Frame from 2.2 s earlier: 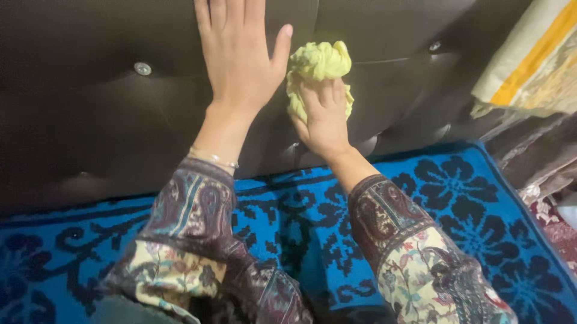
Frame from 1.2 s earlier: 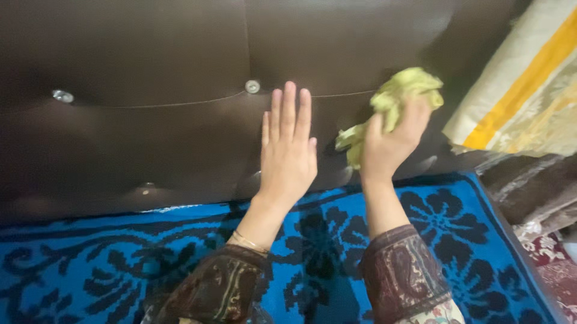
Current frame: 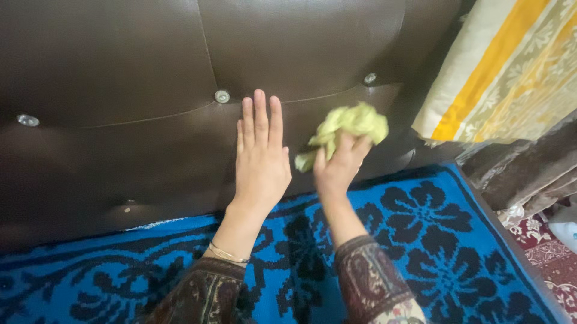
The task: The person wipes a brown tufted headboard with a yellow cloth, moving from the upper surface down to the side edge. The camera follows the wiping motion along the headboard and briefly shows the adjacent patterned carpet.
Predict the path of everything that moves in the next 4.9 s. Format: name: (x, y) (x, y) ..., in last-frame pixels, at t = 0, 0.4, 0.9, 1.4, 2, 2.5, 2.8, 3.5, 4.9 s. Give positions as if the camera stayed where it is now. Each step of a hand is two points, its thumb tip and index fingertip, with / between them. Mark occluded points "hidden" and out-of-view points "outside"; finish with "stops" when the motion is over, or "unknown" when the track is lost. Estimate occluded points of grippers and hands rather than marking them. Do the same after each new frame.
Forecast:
yellow cleaning cloth: (350, 129) (328, 171) (429, 193) outside outside outside outside outside outside
left hand: (287, 148)/(272, 96) (341, 187)/(329, 132) (436, 185)/(426, 153) outside outside outside outside outside outside
right hand: (322, 146)/(339, 128) (347, 163)/(347, 139) (476, 195)/(451, 157) outside outside outside outside outside outside

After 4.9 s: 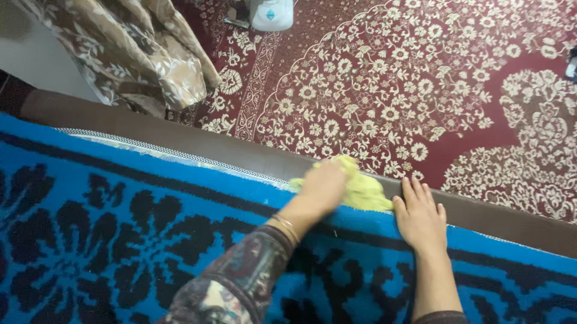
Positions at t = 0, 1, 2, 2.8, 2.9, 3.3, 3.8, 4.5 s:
yellow cleaning cloth: (353, 186) (180, 152) (165, 153) (50, 132) (18, 131) (87, 126) (242, 163) (371, 196)
left hand: (336, 182)/(337, 179) (152, 152)/(158, 147) (154, 154)/(156, 150) (37, 138)/(30, 135) (13, 138)/outside (90, 128)/(82, 124) (237, 168)/(237, 163) (367, 179)/(365, 170)
right hand: (395, 199)/(406, 178) (415, 211)/(412, 198) (217, 175)/(222, 148) (162, 166)/(184, 152) (161, 166)/(180, 152) (173, 156)/(183, 143) (279, 171)/(273, 156) (371, 215)/(371, 188)

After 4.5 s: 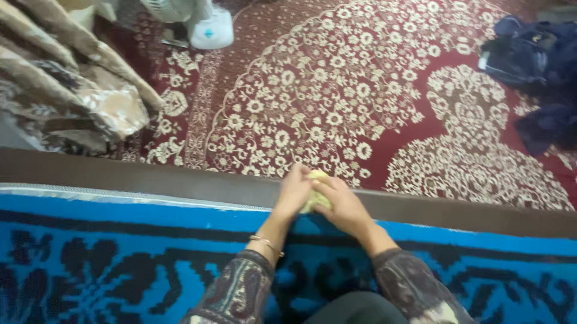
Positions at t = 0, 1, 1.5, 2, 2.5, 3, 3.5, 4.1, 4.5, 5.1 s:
yellow cleaning cloth: (316, 193) (382, 189) (489, 209) (468, 222) (533, 206) (398, 184) (393, 165) (388, 183) (375, 190) (400, 199)
left hand: (311, 177)/(309, 169) (308, 206)/(292, 169) (314, 208)/(290, 173) (398, 231)/(386, 197) (407, 219)/(390, 187) (418, 206)/(394, 165) (390, 154)/(392, 154) (394, 191)/(398, 193) (381, 195)/(379, 204) (388, 203)/(391, 210)
right hand: (318, 210)/(314, 185) (396, 208)/(388, 203) (474, 219)/(471, 213) (454, 215)/(459, 211) (541, 204)/(531, 197) (406, 176)/(400, 171) (416, 162)/(418, 148) (441, 153)/(438, 147) (416, 163)/(412, 157) (407, 167)/(402, 161)

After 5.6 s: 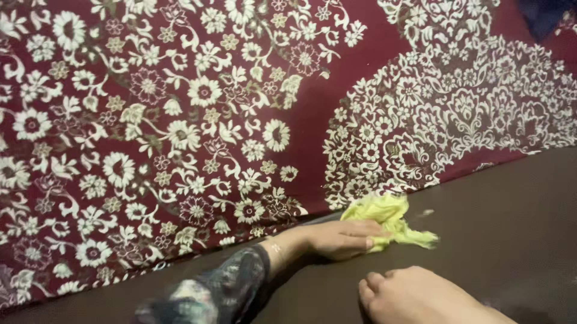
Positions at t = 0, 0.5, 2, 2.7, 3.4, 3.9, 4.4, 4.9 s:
yellow cleaning cloth: (384, 221) (405, 228) (279, 224) (379, 199) (403, 191) (485, 188) (573, 195) (559, 205)
left hand: (366, 243)/(384, 236) (391, 263)/(409, 248) (292, 249)/(282, 240) (369, 223)/(365, 219) (408, 213)/(396, 210) (488, 210)/(483, 207) (556, 222)/(555, 217) (564, 196)/(565, 186)
right hand: (378, 302)/(376, 289) (381, 303)/(386, 297) (449, 265)/(439, 250) outside outside outside outside outside

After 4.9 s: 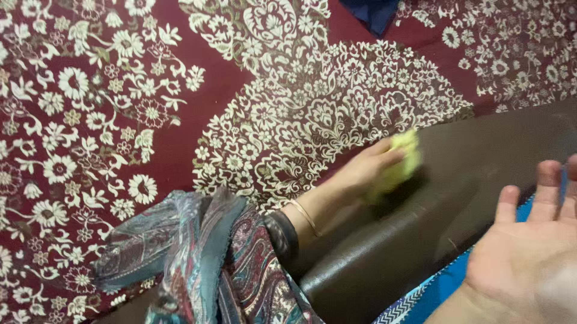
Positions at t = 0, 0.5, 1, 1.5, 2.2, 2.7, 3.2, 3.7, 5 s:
yellow cleaning cloth: (399, 164) (574, 179) (572, 118) outside (544, 96) (534, 138) (445, 174) (513, 82) (525, 114)
left hand: (396, 156)/(403, 146) (510, 200)/(528, 172) (538, 144)/(551, 109) (565, 103)/(562, 66) (491, 111)/(493, 80) (305, 136)/(317, 104) (441, 142)/(488, 107) (530, 124)/(562, 113) (515, 121)/(554, 95)
right hand: outside outside (524, 162)/(543, 132) outside (522, 140)/(537, 117) (483, 187)/(521, 161) (403, 199)/(449, 197) (511, 111)/(540, 108) (559, 122)/(572, 113)

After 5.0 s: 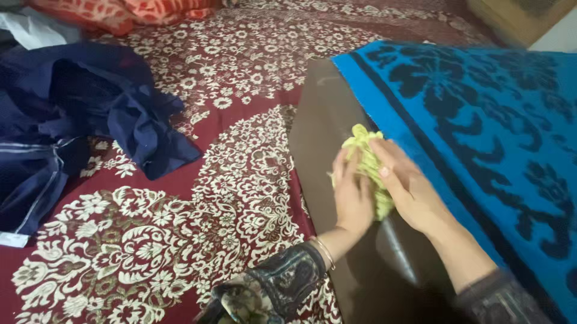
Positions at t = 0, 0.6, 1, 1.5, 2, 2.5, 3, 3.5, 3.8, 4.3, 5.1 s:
yellow cleaning cloth: (366, 167) (352, 110) (353, 197) (334, 181) (339, 181) (342, 204) (308, 185) (289, 147) (290, 160) (372, 111) (368, 99)
left hand: (368, 173)/(359, 144) (355, 122)/(343, 96) (364, 212)/(341, 191) (351, 199)/(329, 188) (359, 208)/(342, 191) (357, 212)/(336, 202) (318, 181)/(306, 174) (299, 156)/(297, 145) (299, 167)/(295, 162) (362, 134)/(351, 109) (374, 126)/(378, 104)
right hand: (387, 165)/(375, 140) (380, 156)/(378, 139) (370, 142)/(367, 126) (360, 160)/(357, 134) (357, 189)/(347, 155) (354, 168)/(342, 149) (352, 165)/(343, 148) (351, 165)/(344, 151) (350, 166)/(343, 151) (379, 137)/(385, 120) (416, 121)/(410, 108)

